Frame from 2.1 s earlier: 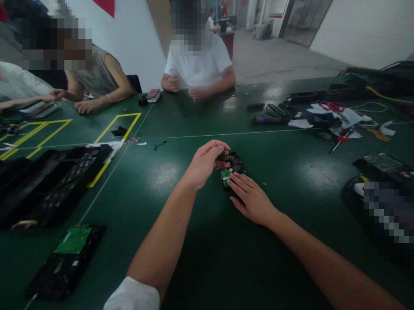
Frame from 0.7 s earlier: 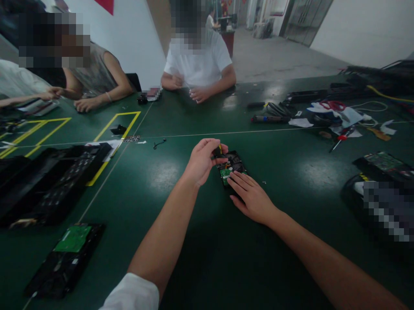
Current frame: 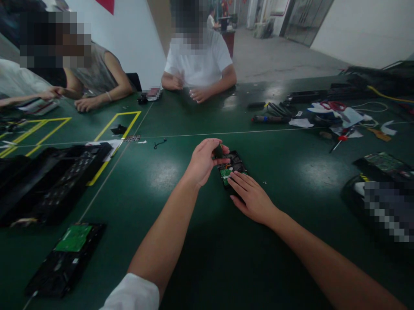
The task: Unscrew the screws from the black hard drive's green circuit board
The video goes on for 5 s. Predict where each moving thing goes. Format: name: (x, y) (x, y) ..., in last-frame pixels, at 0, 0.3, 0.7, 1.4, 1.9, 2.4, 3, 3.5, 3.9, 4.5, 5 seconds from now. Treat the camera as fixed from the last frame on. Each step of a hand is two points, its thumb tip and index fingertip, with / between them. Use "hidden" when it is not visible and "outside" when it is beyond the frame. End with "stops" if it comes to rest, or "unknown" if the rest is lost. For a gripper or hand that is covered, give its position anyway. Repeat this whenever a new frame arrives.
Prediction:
stubby black and yellow screwdriver: (217, 152) (218, 154) (219, 153) (219, 155) (219, 154) (219, 153) (223, 155) stops
left hand: (220, 140)/(223, 142) (220, 142)/(226, 146) (218, 140)/(221, 142) (222, 140)/(228, 142) (223, 141)/(224, 143) (219, 143)/(226, 144) (226, 141)/(228, 147) (228, 145)/(232, 146) stops

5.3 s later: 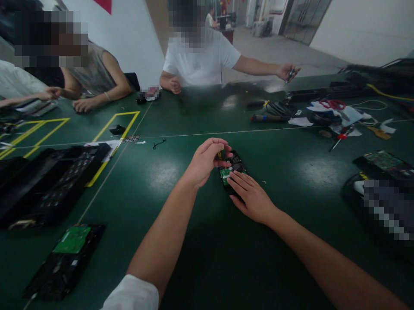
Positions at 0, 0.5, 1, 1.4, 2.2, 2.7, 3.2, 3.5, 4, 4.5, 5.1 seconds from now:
left hand: (224, 144)/(226, 144) (228, 142)/(230, 148) (224, 143)/(223, 143) (223, 142)/(225, 147) (227, 143)/(229, 145) (227, 142)/(229, 146) (225, 143)/(229, 149) (223, 140)/(230, 149) (228, 144)/(232, 150) (225, 145)/(229, 152) (224, 140)/(228, 147)

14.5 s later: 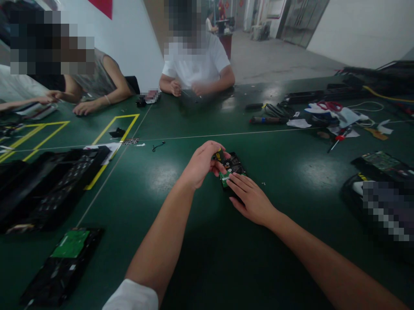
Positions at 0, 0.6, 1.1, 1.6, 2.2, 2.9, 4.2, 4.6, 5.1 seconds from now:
left hand: (222, 146)/(225, 148) (222, 145)/(227, 151) (226, 147)/(227, 152) (224, 146)/(228, 152) (223, 147)/(226, 150) (220, 141)/(227, 148) (227, 149)/(232, 156) (226, 150)/(228, 153) (225, 148)/(229, 153)

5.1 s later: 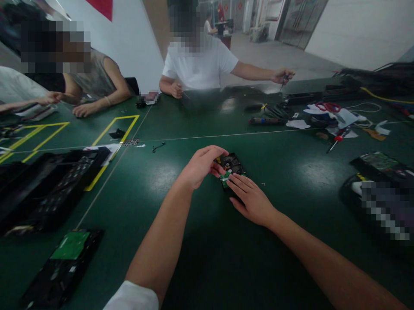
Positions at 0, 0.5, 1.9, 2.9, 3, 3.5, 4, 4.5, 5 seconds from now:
stubby black and yellow screwdriver: (219, 160) (220, 158) (222, 162) (224, 162) (224, 163) (227, 162) (238, 162) (238, 164) (240, 169)
black hard drive with green circuit board: (231, 172) (231, 172) (231, 172) (231, 172) (231, 172) (231, 172) (230, 175) (232, 177) (227, 188)
left hand: (224, 149)/(229, 154) (223, 146)/(228, 153) (225, 146)/(228, 156) (227, 147)/(231, 158) (227, 147)/(231, 158) (241, 162)/(235, 155) (240, 199)/(239, 184) (239, 194)/(243, 184) (235, 217)/(225, 197)
right hand: (233, 198)/(225, 182) (233, 198)/(226, 182) (236, 201)/(229, 189) (238, 199)/(229, 189) (238, 198)/(231, 187) (234, 170)/(227, 155) (234, 166)/(226, 152) (233, 166)/(226, 150) (234, 171)/(230, 152)

